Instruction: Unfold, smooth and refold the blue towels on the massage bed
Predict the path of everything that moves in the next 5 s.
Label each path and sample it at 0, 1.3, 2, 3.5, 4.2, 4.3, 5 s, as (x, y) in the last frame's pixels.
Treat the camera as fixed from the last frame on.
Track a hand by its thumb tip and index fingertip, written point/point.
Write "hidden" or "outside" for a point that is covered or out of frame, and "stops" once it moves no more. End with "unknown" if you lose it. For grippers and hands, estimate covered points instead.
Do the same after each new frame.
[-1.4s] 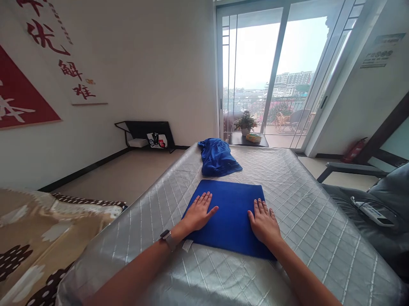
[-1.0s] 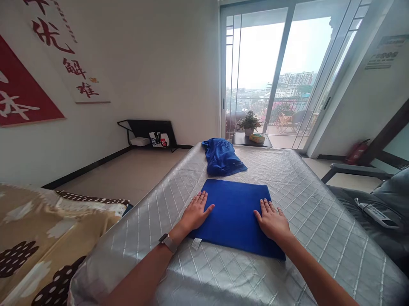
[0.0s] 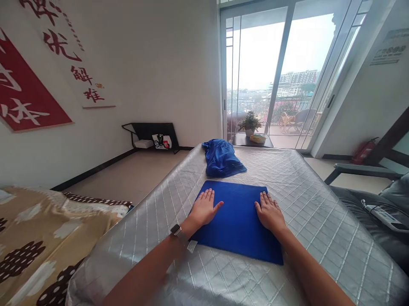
left hand: (223, 203)/(215, 192) (217, 194)/(211, 185) (217, 194)/(209, 186) (220, 188)/(214, 181) (217, 187)/(210, 181) (217, 187)/(210, 180) (263, 202)/(259, 193)
right hand: (257, 203)/(261, 194) (255, 195)/(259, 189) (255, 193)/(259, 186) unknown

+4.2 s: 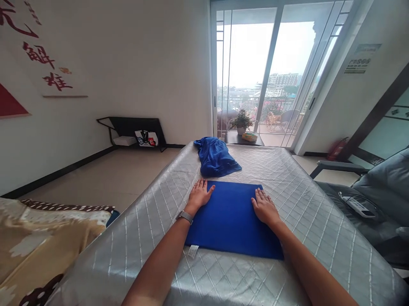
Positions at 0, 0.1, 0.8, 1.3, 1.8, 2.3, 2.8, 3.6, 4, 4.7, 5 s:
left hand: (214, 186)/(205, 180) (214, 186)/(205, 180) (261, 199)/(255, 190) (216, 191)/(208, 184) (215, 191)/(207, 184) (215, 192)/(207, 184) (216, 192)/(206, 184) (236, 191)/(229, 183) (212, 187)/(204, 180) stops

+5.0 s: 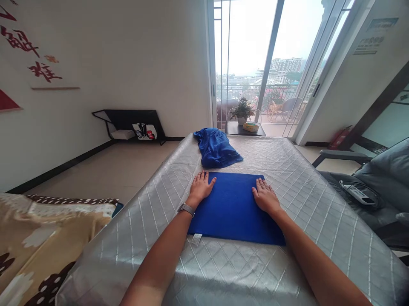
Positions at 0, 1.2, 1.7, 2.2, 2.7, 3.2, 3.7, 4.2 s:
left hand: (215, 179)/(207, 172) (234, 188)/(230, 179) (214, 183)/(207, 175) unknown

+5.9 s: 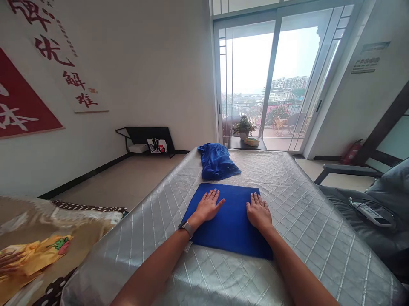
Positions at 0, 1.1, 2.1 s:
left hand: (224, 201)/(219, 192) (210, 199)/(204, 189) (205, 209)/(201, 198)
right hand: (248, 203)/(252, 195) (248, 213)/(253, 202) (249, 214)/(253, 203)

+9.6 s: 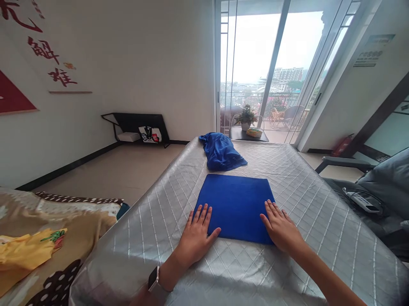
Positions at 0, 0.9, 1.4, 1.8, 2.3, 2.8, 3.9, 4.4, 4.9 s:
left hand: (219, 230)/(213, 208) (268, 219)/(261, 201) (224, 210)/(217, 195) (220, 209)/(212, 195) (218, 208)/(209, 194) (220, 204)/(208, 192) (219, 190)/(209, 181) stops
right hand: (263, 218)/(265, 205) (264, 216)/(264, 203) (263, 215)/(265, 202) (262, 211)/(264, 200) (260, 201)/(262, 191) unknown

